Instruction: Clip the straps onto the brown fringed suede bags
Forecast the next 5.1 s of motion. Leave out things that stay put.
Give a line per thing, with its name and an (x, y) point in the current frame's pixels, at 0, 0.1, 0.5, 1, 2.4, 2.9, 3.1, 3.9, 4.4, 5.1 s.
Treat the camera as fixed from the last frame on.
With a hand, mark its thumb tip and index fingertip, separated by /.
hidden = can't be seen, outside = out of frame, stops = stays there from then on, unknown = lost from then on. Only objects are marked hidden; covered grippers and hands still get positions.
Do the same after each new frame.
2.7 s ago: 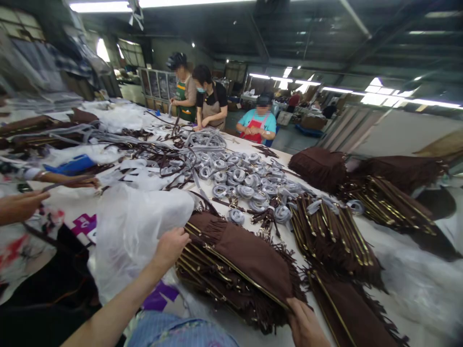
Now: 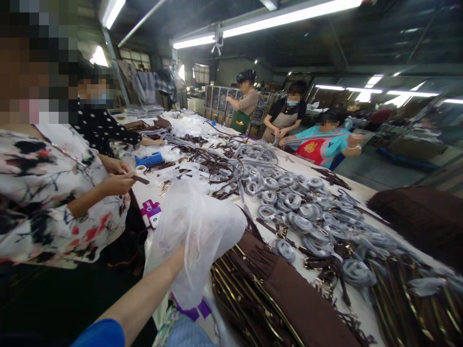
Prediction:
brown fringed suede bag: (297, 304) (297, 304) (297, 304) (297, 304) (297, 304) (301, 307) (301, 305) (300, 305) (303, 305) (306, 308)
brown paper hang tag: hidden hidden hidden (243, 286) outside outside outside outside outside outside

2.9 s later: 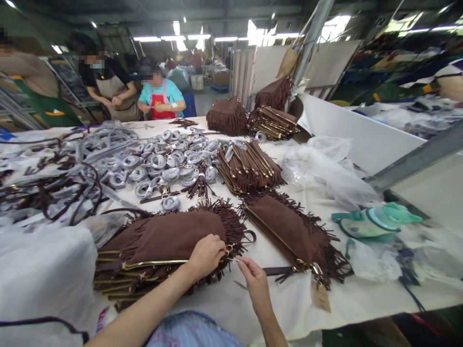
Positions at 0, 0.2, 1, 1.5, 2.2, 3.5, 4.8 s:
brown paper hang tag: (241, 285) (241, 285) (228, 278) (232, 276) (229, 282) (227, 281) (235, 264)
left hand: (224, 252)/(224, 256) (226, 258)/(227, 253) (225, 257)/(225, 251) (222, 257)/(225, 251) (222, 258)/(225, 251) (223, 257)/(225, 251) (221, 235)/(222, 241)
right hand: (239, 261)/(236, 261) (241, 259)/(238, 263) (230, 254)/(228, 260) (235, 254)/(234, 259) (238, 258)/(235, 261) (231, 255)/(231, 261) (236, 249)/(232, 247)

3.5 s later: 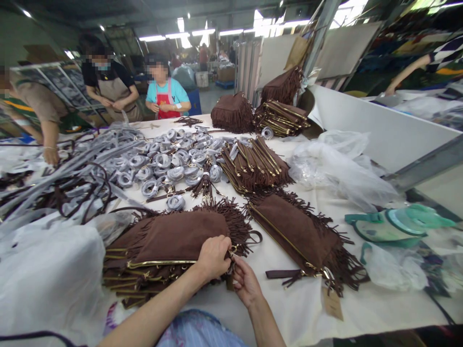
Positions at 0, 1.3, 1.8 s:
brown paper hang tag: (231, 282) (239, 266) (237, 265)
left hand: (227, 259)/(229, 252) (224, 236)/(225, 243) (234, 247)/(233, 247)
right hand: (235, 257)/(236, 262) (240, 251)/(236, 248) (234, 246)/(232, 253)

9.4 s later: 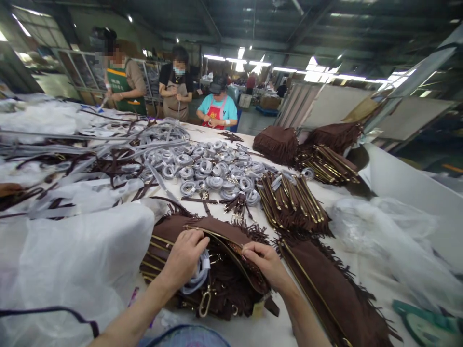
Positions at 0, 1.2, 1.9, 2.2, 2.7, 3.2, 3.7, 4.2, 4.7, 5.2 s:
brown fringed suede bag: (231, 249) (237, 247) (243, 250) (243, 249) (243, 249) (241, 249) (242, 253) (245, 249) stops
coiled strap in gray wrapping: (195, 273) (196, 262) (196, 262) (196, 262) (196, 262) (196, 262) (193, 262) (230, 277) stops
left hand: (199, 252)/(211, 246) (251, 276)/(254, 272) (252, 278)/(255, 280) (249, 273)/(255, 278) (248, 268)/(255, 276) (249, 261)/(256, 266) (212, 288)/(214, 294) (245, 252)/(244, 254) (249, 261)/(247, 266) (255, 265)/(253, 272)
right hand: (244, 252)/(243, 260) (258, 247)/(258, 255) (267, 273)/(262, 275) (266, 277)/(262, 285) (261, 277)/(258, 285) (252, 269)/(251, 265) (250, 271)/(248, 270) (252, 273)/(247, 273) (253, 271)/(248, 271) (255, 272)/(249, 276)

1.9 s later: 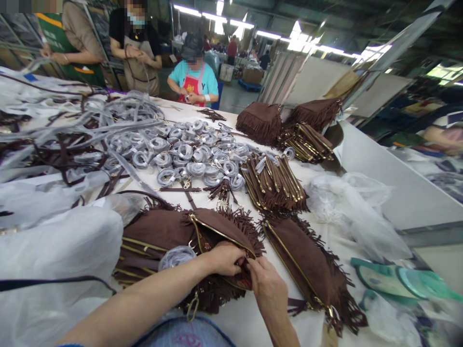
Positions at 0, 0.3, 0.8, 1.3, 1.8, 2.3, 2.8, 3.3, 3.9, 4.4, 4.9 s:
coiled strap in gray wrapping: (177, 263) (177, 263) (177, 263) (177, 263) (174, 267) (216, 274) (213, 275) (214, 276) (213, 270) stops
left hand: (237, 268)/(241, 269) (235, 263)/(241, 267) (233, 259)/(241, 265) (234, 253)/(242, 257) (196, 292)/(199, 297) (230, 246)/(229, 249) (235, 255)/(232, 260) (241, 258)/(239, 265) (243, 261)/(244, 269) (243, 273)/(249, 276) (242, 278)/(246, 273)
right hand: (253, 263)/(247, 263) (251, 266)/(248, 273) (247, 266)/(244, 273) (238, 262)/(237, 256) (236, 264)/(234, 261) (237, 266)/(233, 265) (238, 264)/(233, 264) (240, 266)/(235, 268) (251, 291)/(249, 284) (255, 276)/(251, 272) (249, 277)/(245, 276)

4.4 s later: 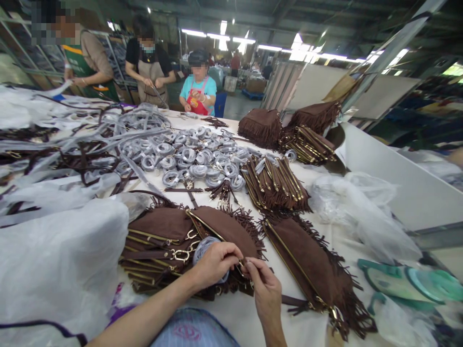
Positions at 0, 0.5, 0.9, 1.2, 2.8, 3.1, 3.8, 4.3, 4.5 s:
brown fringed suede bag: (228, 235) (228, 233) (228, 234) (227, 234) (217, 240) (209, 238) (209, 239) (206, 246) (210, 251)
left hand: (236, 260)/(241, 263) (235, 265)/(239, 259) (234, 266)/(233, 263) (237, 264)/(235, 261) (213, 255)/(209, 262) (183, 235)/(186, 240) (169, 242)/(174, 243) (154, 267)/(159, 255) (148, 276)/(158, 270)
right hand: (249, 264)/(245, 261) (243, 265)/(239, 264) (241, 266)/(235, 273) (243, 271)/(235, 265) (216, 257)/(206, 254) (225, 268)/(211, 253) (216, 261)/(211, 243) (194, 272)/(189, 266) (151, 289)/(153, 289)

